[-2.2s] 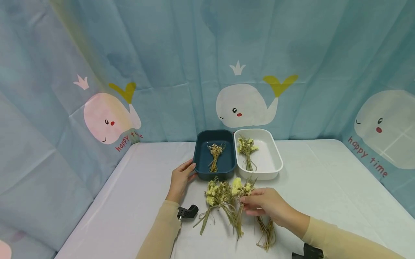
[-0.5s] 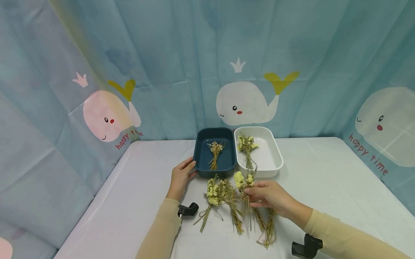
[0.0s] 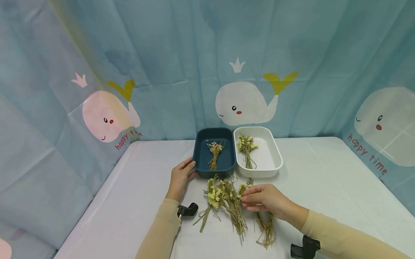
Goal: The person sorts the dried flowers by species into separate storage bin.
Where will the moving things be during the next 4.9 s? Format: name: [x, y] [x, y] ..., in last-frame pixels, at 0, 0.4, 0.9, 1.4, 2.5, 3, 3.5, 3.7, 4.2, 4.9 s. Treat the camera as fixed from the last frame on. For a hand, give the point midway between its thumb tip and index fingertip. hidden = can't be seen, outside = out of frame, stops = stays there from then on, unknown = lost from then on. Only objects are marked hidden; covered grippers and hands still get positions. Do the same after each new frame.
yellow dried flower bouquet: [236, 205] [234, 205] [234, 202] [249, 181] hidden [250, 149] stops
right hand: [237, 198] [233, 207] [230, 210] [239, 187] unknown

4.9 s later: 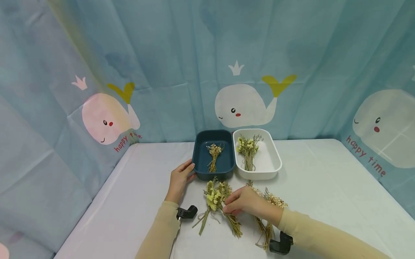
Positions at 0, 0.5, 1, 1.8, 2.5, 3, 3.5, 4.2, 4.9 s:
yellow dried flower bouquet: [218, 202] [219, 202] [224, 190] [247, 152] [250, 146] [249, 150] stops
right hand: [218, 209] [216, 215] [223, 197] [243, 156] [247, 149] [245, 155] unknown

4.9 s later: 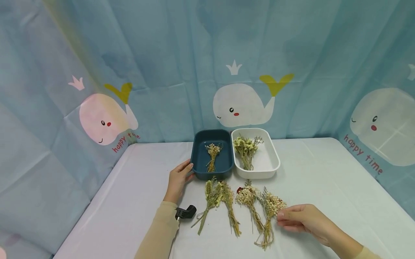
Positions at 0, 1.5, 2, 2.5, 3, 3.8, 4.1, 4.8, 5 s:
cream dried flower bouquet: [270, 217] [263, 208] [272, 203] [268, 200] [269, 190] [252, 170] [236, 156] [213, 145] [210, 146]
cream dried bouquet with red flower: [250, 204] [250, 204] [258, 203] [254, 204] [256, 202] [257, 223] stops
right hand: [273, 218] [259, 211] [269, 205] [262, 203] [263, 193] [249, 170] [233, 158] [209, 144] [204, 145]

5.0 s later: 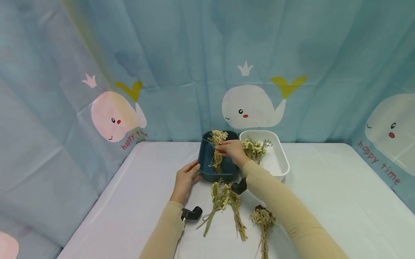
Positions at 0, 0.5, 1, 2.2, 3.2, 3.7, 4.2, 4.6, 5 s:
cream dried flower bouquet: [218, 147] [214, 155] stops
cream dried bouquet with red flower: [264, 227] [264, 227] [264, 227] [264, 227] [264, 227] [261, 223] [257, 222] [253, 218] [252, 215]
right hand: [212, 145] [206, 155] [209, 155] [260, 201] [266, 238] [260, 233] [251, 233] [244, 228] [243, 224]

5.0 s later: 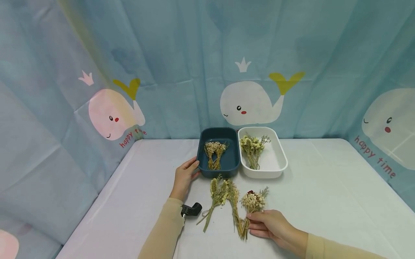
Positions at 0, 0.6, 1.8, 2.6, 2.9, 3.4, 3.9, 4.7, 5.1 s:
cream dried bouquet with red flower: [251, 210] [255, 197] [225, 146] [220, 149] [219, 150] stops
right hand: [242, 219] [247, 206] [220, 151] [211, 155] [211, 158] [215, 156] [233, 183] [232, 208] [228, 208]

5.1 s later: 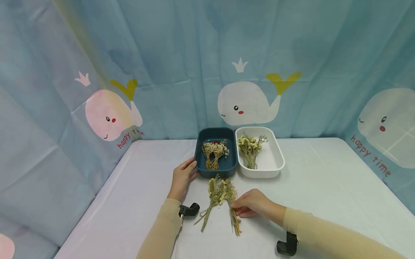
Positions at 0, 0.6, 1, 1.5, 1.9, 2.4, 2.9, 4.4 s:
slim beige dried flower bouquet: [231, 204] [231, 204] [236, 200] [239, 190] [232, 171] [215, 151] [210, 145] [207, 152]
yellow-green dried bouquet with wheat ears: [213, 201] [213, 201] [213, 201] [224, 208] stops
right hand: [226, 208] [224, 208] [230, 204] [233, 196] [226, 176] [209, 154] [204, 146] [210, 174]

